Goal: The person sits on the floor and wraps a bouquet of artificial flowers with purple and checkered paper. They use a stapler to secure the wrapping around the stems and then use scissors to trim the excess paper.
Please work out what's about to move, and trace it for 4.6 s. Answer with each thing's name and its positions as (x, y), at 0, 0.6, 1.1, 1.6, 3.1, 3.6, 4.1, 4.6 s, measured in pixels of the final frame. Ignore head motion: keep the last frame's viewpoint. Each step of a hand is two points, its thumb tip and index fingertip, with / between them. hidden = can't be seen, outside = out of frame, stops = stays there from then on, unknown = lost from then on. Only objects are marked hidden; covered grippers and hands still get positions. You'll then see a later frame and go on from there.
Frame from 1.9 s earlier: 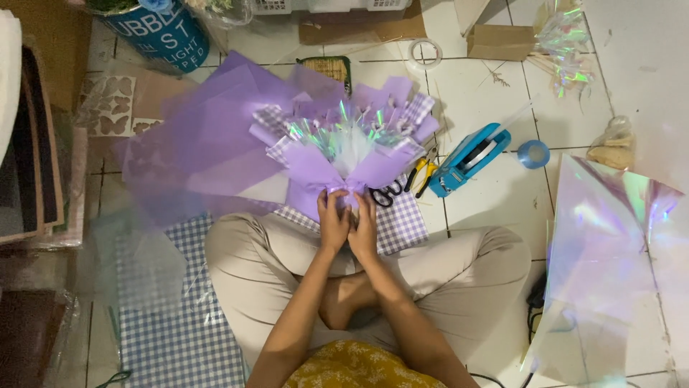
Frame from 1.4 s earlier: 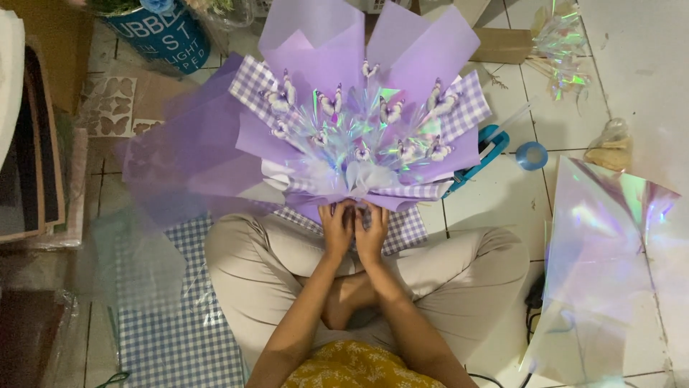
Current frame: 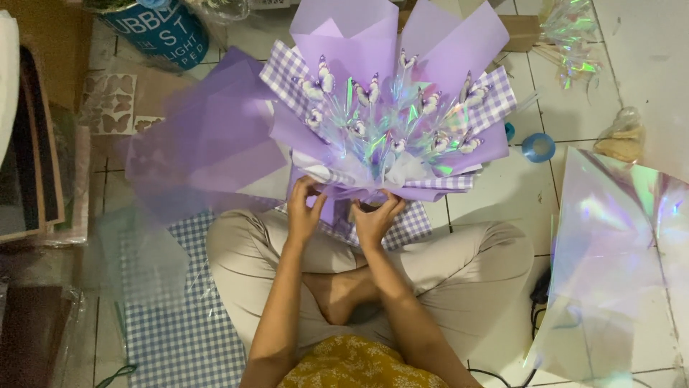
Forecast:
purple wrapped butterfly bouquet: (384, 124) (390, 125) (390, 125) (399, 130) (349, 132) stops
left hand: (324, 193)/(317, 182) (351, 205)/(345, 198) (352, 206)/(351, 199) (338, 196)/(345, 194) (318, 183)/(308, 182) (322, 176)/(321, 176) (324, 174)/(322, 170) (328, 175)/(329, 175)
right hand: (356, 204)/(383, 191) (361, 198)/(384, 192) (356, 202)/(385, 194) (362, 199)/(388, 192) (337, 209)/(344, 185) stops

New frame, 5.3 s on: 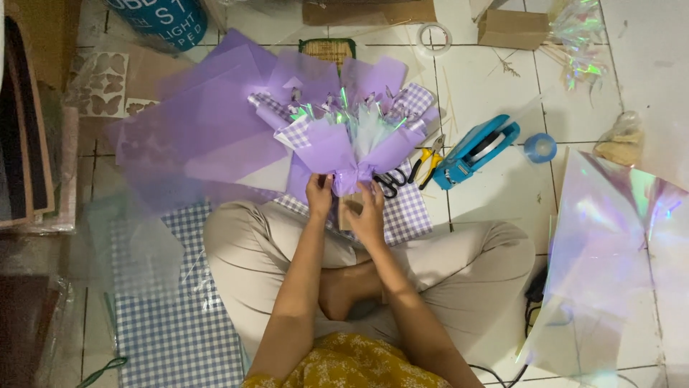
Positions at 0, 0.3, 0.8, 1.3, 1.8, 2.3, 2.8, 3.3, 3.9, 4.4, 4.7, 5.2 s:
purple wrapped butterfly bouquet: (349, 127) (349, 126) (349, 126) (349, 125) (351, 127) (354, 110) (367, 113) (369, 112) (366, 109) (358, 126) (356, 121) (423, 90)
left hand: (329, 176)/(327, 173) (329, 175)/(327, 169) (323, 176)/(313, 176) (323, 176)/(322, 176) (342, 188)/(332, 187) (350, 196)/(355, 190) (355, 203)/(359, 194) (352, 203)/(353, 183) (352, 195)/(354, 180) (351, 193)/(355, 175) (352, 191)/(357, 174) (307, 183)/(293, 162)
right hand: (344, 206)/(358, 181) (334, 215)/(356, 175) (335, 216)/(357, 176) (337, 215)/(356, 176) (341, 206)/(362, 179) (356, 200)/(363, 178) (361, 204)/(375, 185) (359, 203)/(367, 189) (357, 200)/(369, 181) (355, 201)/(362, 180) (348, 206)/(359, 176) (397, 178)/(421, 148)

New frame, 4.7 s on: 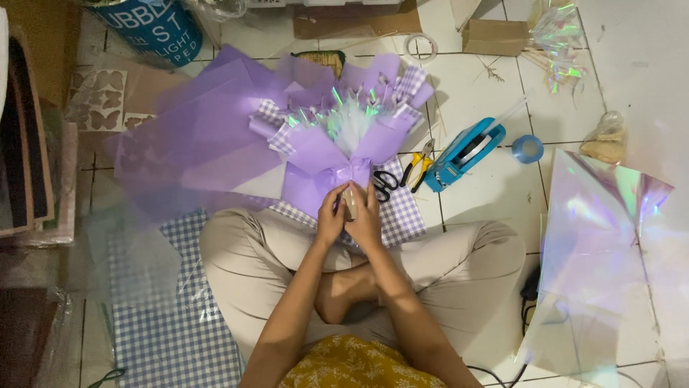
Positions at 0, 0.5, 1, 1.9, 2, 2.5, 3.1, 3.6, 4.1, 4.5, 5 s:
purple wrapped butterfly bouquet: (344, 129) (408, 97) (412, 105) stops
translucent purple wrapping sheet: (194, 151) (200, 155) (199, 153) (251, 175) (253, 174) (261, 176) (271, 175) (298, 169) (264, 173) (265, 167) (254, 177)
translucent purple wrapping sheet: (199, 127) (199, 127) (191, 126) (223, 152) (219, 152) (205, 171) stops
purple checkered paper piece: (397, 216) (397, 216) (397, 216) (397, 216) (397, 216) (397, 216) (397, 216) (397, 216) (397, 216) (382, 223) (380, 227)
white paper sheet: (256, 169) (256, 169) (253, 150) (286, 160) (281, 160) (285, 164) (271, 185) stops
left hand: (343, 197)/(348, 181) (300, 192)/(286, 172) (312, 198)/(300, 175) (330, 214)/(330, 208) (326, 214)/(321, 201) (319, 219)/(328, 197) (337, 220)/(343, 211) (336, 219)/(341, 201) (329, 211)/(315, 190) (330, 217)/(316, 195) (324, 202)/(301, 181)
right hand: (341, 212)/(349, 182) (387, 184)/(409, 154) (332, 223)/(328, 197) (334, 206)/(332, 190) (336, 214)/(329, 200) (338, 200)/(338, 187) (342, 201)/(346, 199) (366, 183)/(374, 181) (339, 228)/(346, 199) (362, 209)/(356, 190) (371, 209)/(371, 208)

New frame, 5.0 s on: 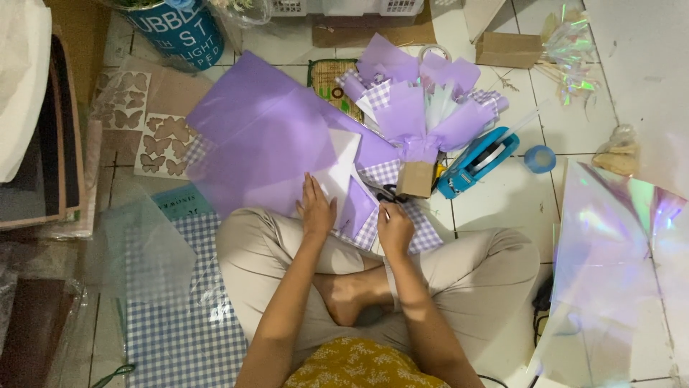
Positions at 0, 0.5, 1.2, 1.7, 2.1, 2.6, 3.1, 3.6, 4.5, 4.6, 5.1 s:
black-handled scissors: (385, 192) hidden hidden hidden hidden hidden hidden hidden (352, 215) (353, 215) (383, 197)
translucent purple wrapping sheet: (269, 172) (263, 171) (282, 175) (314, 166) (318, 172) (339, 172) (295, 150) (289, 147) (318, 161) stops
purple checkered paper piece: (401, 210) (372, 219) (368, 200) (347, 204) (347, 204) (347, 204) (351, 198) (344, 198) (352, 153) stops
left hand: (335, 200)/(313, 179) (320, 193)/(295, 173) (338, 208)/(342, 185) (347, 217)/(356, 208) (292, 202)/(273, 181) (305, 186)/(308, 181) (285, 180)/(265, 172) (279, 177)/(253, 178) (304, 191)/(285, 173) (301, 192)/(285, 174) (296, 192)/(280, 170)
right hand: (381, 208)/(381, 206) (391, 210)/(391, 206) (342, 206)/(347, 197) (367, 196)/(371, 201) (375, 199)/(374, 182) (336, 222)/(322, 211) (360, 198)/(369, 179) (365, 198)/(367, 191) (350, 219)/(360, 200) (351, 220)/(360, 203) (384, 199)/(390, 199)

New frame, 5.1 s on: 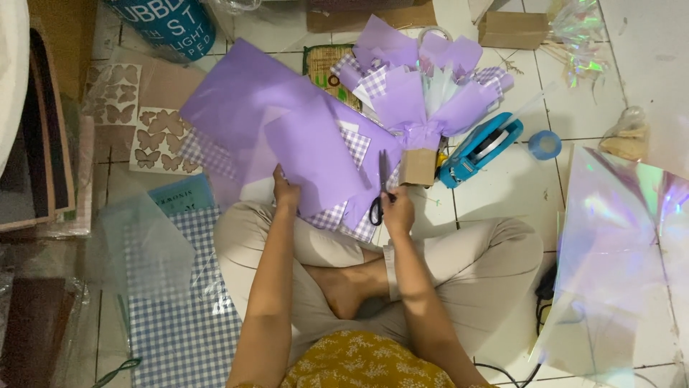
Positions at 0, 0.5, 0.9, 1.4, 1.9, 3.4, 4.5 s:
translucent purple wrapping sheet: (314, 156) (330, 163) (338, 167) (339, 168) (338, 171) (339, 173) (323, 158)
translucent purple wrapping sheet: (245, 151) (245, 151) (245, 151) (246, 143) (246, 132) (259, 127) (259, 127)
left hand: (294, 188)/(277, 165) (304, 187)/(294, 161) (306, 185)/(298, 164) (244, 177)/(220, 164) (217, 160)/(224, 163) (319, 190)/(305, 180) (298, 180)/(288, 162)
right hand: (384, 194)/(391, 193) (372, 192)/(373, 180) (352, 199)/(351, 176) (358, 201)/(354, 179) (357, 201)/(354, 179) (361, 198)/(358, 181) (357, 200)/(347, 177)

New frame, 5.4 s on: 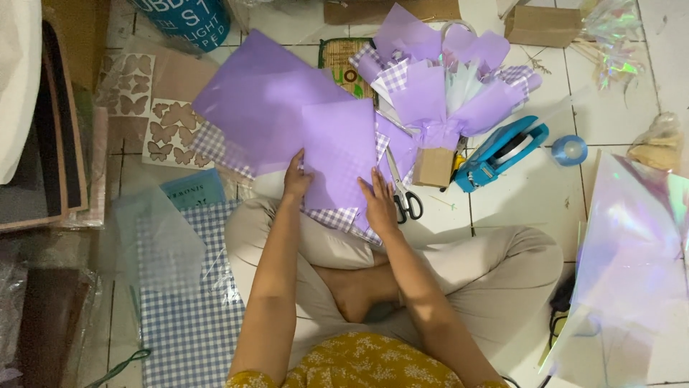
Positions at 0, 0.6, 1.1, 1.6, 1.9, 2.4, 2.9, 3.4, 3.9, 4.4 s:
translucent purple wrapping sheet: (339, 154) (340, 153) (341, 153) (340, 152) (339, 152) (340, 151) (339, 150) (340, 149) (336, 150) (356, 166)
right hand: (370, 203)/(358, 178) (363, 198)/(355, 178) (360, 199)/(355, 179) (360, 199)/(355, 178) (359, 198)/(355, 177) (360, 198)/(355, 176) (361, 197)/(357, 173) (359, 200)/(355, 178) (362, 197)/(361, 173) (391, 198)/(392, 176)

